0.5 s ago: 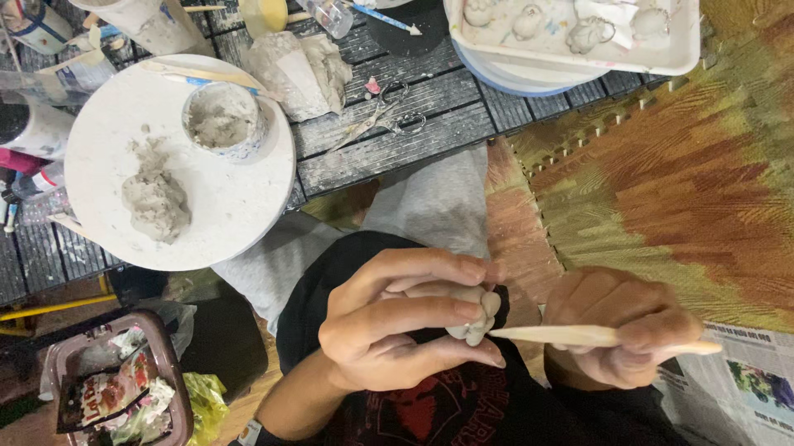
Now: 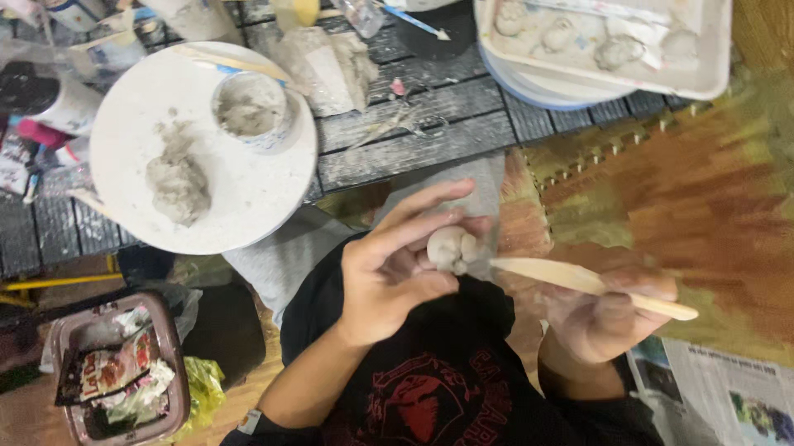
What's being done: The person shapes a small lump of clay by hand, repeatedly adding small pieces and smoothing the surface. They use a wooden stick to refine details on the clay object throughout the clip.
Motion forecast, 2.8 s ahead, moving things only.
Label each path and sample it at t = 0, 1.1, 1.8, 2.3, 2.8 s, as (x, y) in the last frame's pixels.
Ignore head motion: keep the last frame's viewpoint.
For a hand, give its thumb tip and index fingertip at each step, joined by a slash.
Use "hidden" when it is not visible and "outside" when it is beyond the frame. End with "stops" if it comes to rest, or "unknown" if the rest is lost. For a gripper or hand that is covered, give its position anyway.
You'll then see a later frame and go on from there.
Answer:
small gray clay figure: (452, 249) (399, 218) (426, 233) (472, 297) (479, 311)
wooden sculpting knife: (592, 284) (528, 242) (536, 243) (601, 308) (592, 317)
left hand: (460, 288)/(459, 214) (372, 223)/(396, 200) (400, 222)/(438, 228) (452, 312)/(462, 271) (464, 328)/(473, 288)
right hand: (621, 314)/(618, 287) (529, 249)/(533, 235) (546, 237)/(537, 238) (615, 310)/(598, 300) (603, 318)/(585, 312)

